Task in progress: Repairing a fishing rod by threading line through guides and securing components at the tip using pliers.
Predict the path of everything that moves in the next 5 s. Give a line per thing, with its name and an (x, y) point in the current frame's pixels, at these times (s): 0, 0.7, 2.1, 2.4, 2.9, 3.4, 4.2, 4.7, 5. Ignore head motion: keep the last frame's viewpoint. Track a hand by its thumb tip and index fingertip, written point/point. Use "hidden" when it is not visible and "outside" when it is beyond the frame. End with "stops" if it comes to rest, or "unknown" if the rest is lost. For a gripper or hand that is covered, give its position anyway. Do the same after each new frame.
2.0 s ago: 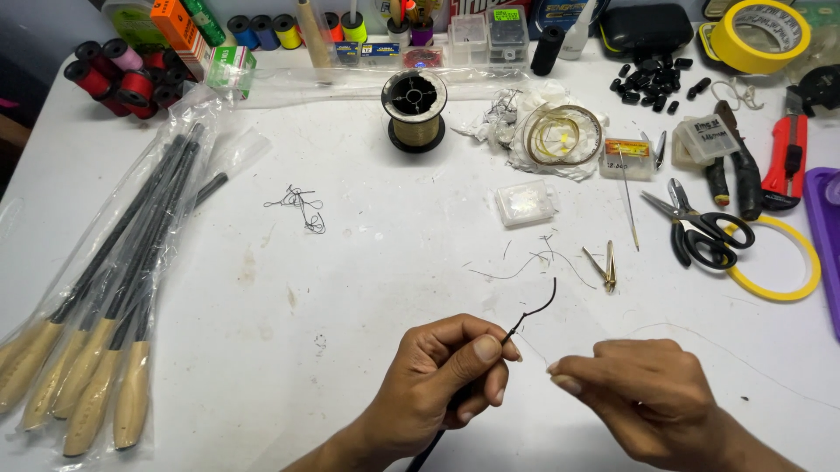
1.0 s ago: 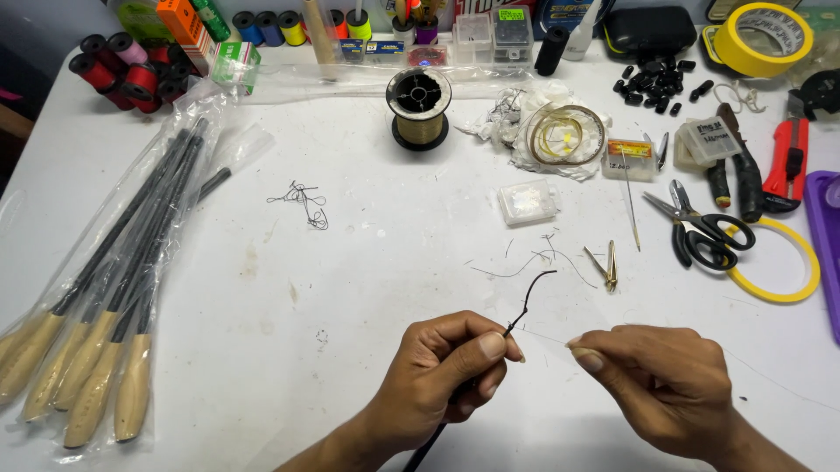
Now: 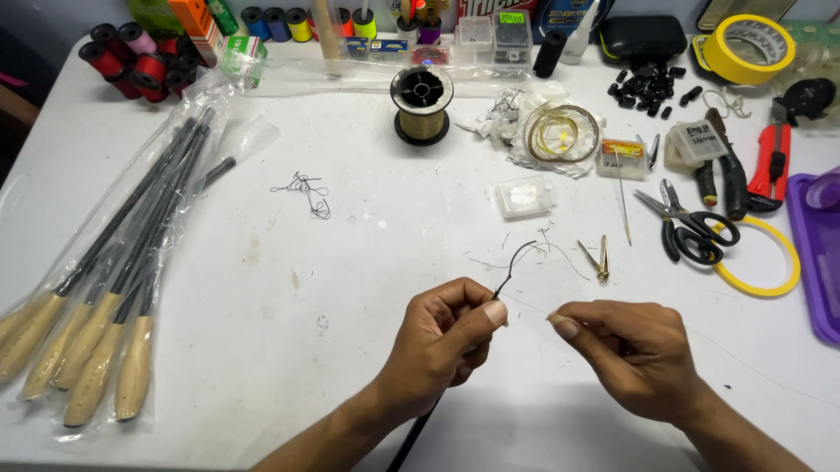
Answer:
thin black fishing rod: (454, 359) (450, 347) (441, 346) (441, 347) (442, 346) (444, 351) (444, 357) (443, 357) (437, 358)
thin clear fishing line: (652, 311) (651, 309) (609, 310) stops
long metal needle: (622, 197) (622, 197) (582, 214) (583, 213) (583, 211) (592, 331) (569, 332) (606, 267) (649, 183)
left hand: (500, 307)/(494, 329) (499, 293)/(497, 304) (483, 295)/(481, 307) (484, 295)/(482, 307) (486, 297)/(484, 308) (491, 302)/(489, 313) stops
right hand: (562, 326)/(557, 324) (553, 322)/(546, 320) (592, 217)/(597, 220) (591, 216)/(596, 219) (596, 215)/(601, 220) (619, 334)/(631, 326) (584, 336)/(594, 330) (625, 277)/(637, 276) (653, 192)/(655, 198)

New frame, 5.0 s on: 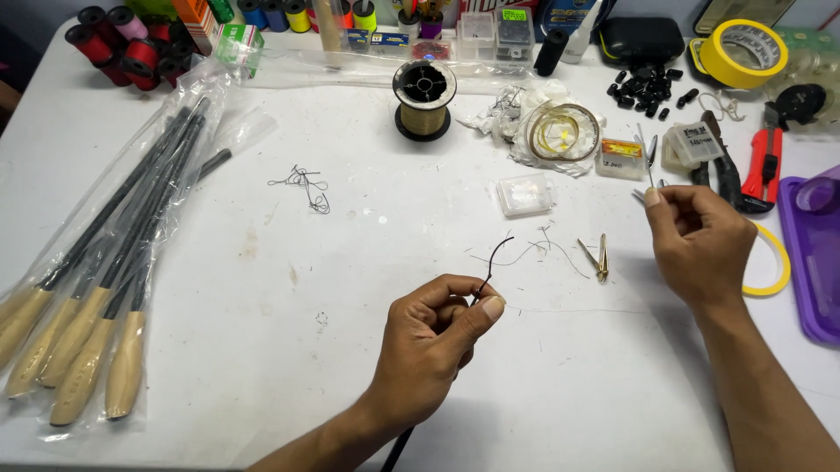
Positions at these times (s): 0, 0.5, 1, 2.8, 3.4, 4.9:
long metal needle: (651, 184) (622, 191) stops
metal nail clipper: (597, 260) (597, 260) (597, 260) (597, 260) (595, 255) (613, 235)
right hand: (654, 192)/(657, 198) (621, 197)/(630, 210) (574, 252)/(574, 244) (644, 232)/(652, 218) (593, 268)/(598, 264) (605, 244)/(619, 254)

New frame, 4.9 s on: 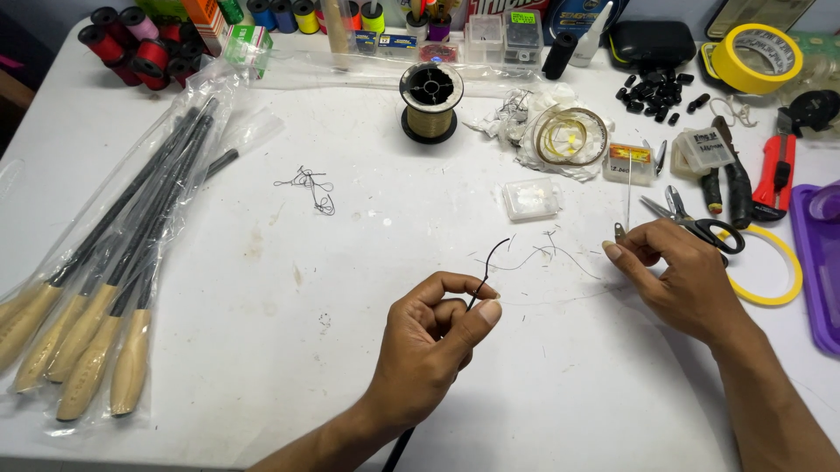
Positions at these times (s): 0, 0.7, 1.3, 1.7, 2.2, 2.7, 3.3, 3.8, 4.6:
thin black fishing rod: (445, 359) (446, 358) (452, 361) (455, 371) (464, 372) (470, 378) (471, 380) (472, 382) (465, 378)
metal nail clipper: (622, 241) (623, 239) (612, 260) (592, 318) (582, 327) (566, 328) (559, 331) (557, 332) (628, 253)
left hand: (492, 305)/(493, 309) (483, 298)/(489, 302) (500, 304)/(500, 300) (510, 313)/(505, 304) (528, 327)/(518, 309) (535, 333)/(532, 336) (538, 340)/(532, 342) (540, 343)/(535, 345) (533, 334)/(526, 341)
right hand: (613, 249)/(628, 260) (612, 249)/(627, 258) (606, 276)/(619, 272) (586, 343)/(606, 281) (577, 360)/(635, 322) (560, 365)/(613, 337) (555, 368)/(606, 343) (554, 366)/(600, 343) (623, 269)/(660, 231)

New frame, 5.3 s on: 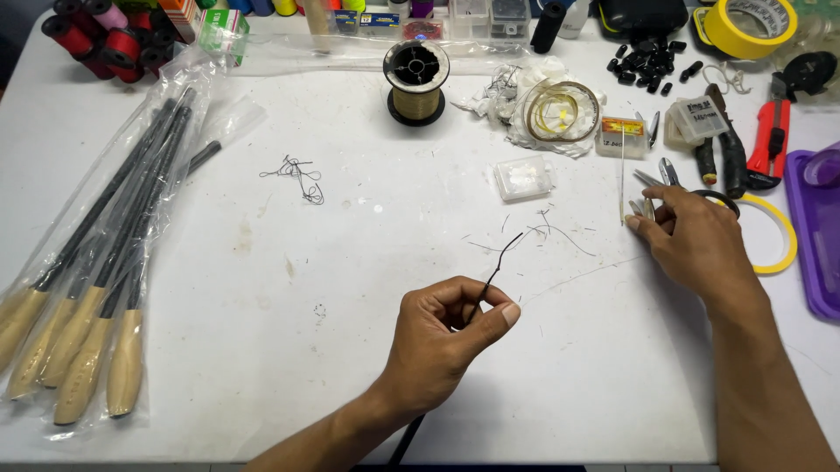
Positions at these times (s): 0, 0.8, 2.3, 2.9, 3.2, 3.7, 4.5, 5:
thin black fishing rod: (451, 355) (457, 353) (442, 314) (425, 297) (422, 295) stops
thin clear fishing line: (630, 260) (648, 256) (648, 236) (646, 227) (652, 224) (649, 226) (650, 221) (661, 215)
left hand: (515, 309)/(508, 317) (517, 305)/(513, 310) (465, 267)/(470, 269) (444, 254)/(451, 258) (442, 251)/(446, 257) (431, 248)/(437, 252) (432, 249)/(438, 254) (439, 260)/(446, 263)
right hand: (633, 221)/(645, 196) (541, 317)/(526, 311) (552, 272)/(548, 270) (549, 266)/(548, 266) (550, 260)/(547, 262) (529, 266)/(526, 273) (540, 262)/(538, 262) (536, 268)/(535, 270)

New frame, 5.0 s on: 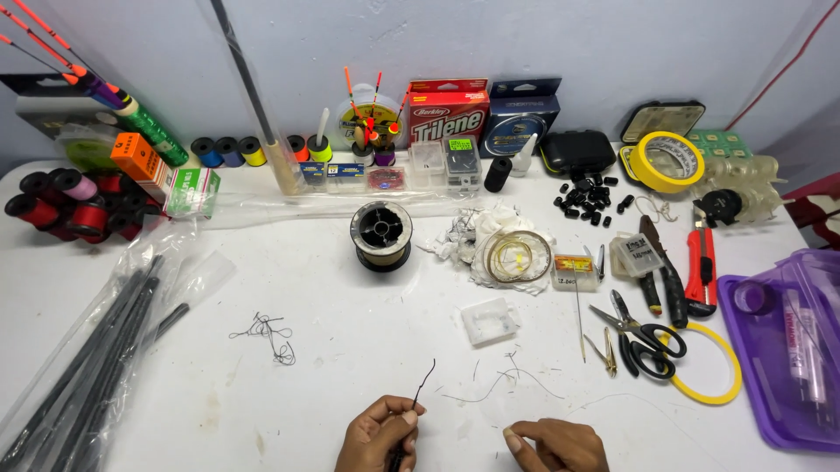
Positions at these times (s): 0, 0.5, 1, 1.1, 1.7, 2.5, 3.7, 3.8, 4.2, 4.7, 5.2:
thin black fishing rod: (396, 454) (388, 453) (387, 457) (388, 458) outside outside stops
thin clear fishing line: (617, 395) (618, 395) (615, 398) (617, 400) (626, 423) (623, 462) (620, 460) (620, 459) (618, 458) stops
left hand: (414, 415)/(422, 416) (402, 409)/(409, 410) (403, 409)/(411, 408) (402, 409)/(411, 410) (420, 436)/(428, 433) (462, 463)/(472, 448) (462, 469)/(457, 439) stops
right hand: (509, 437)/(509, 436) (506, 424)/(506, 423) (513, 427)/(513, 423) (512, 432)/(511, 428) (506, 440)/(505, 439) (490, 460)/(477, 459) outside outside outside (491, 471)/outside outside

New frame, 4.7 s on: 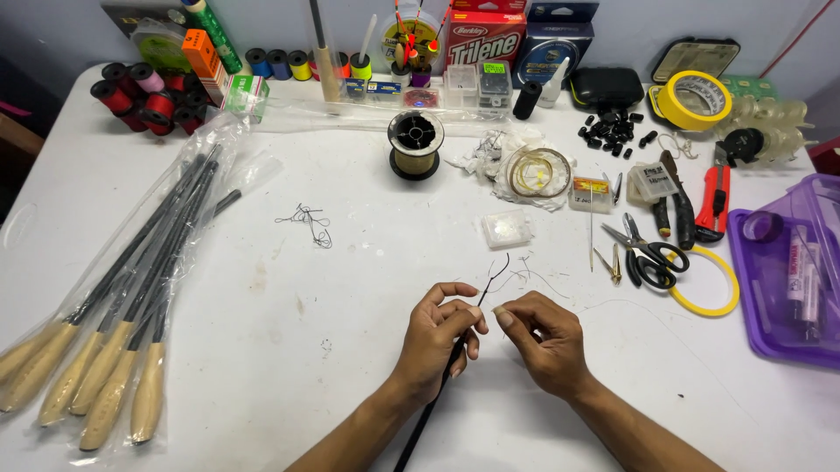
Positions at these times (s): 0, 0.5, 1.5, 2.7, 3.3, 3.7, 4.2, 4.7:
left hand: (476, 311)/(474, 295) (476, 310)/(474, 295) (476, 309)/(473, 295) (480, 303)/(478, 301) (485, 311)/(487, 310) (485, 316)/(490, 312) stops

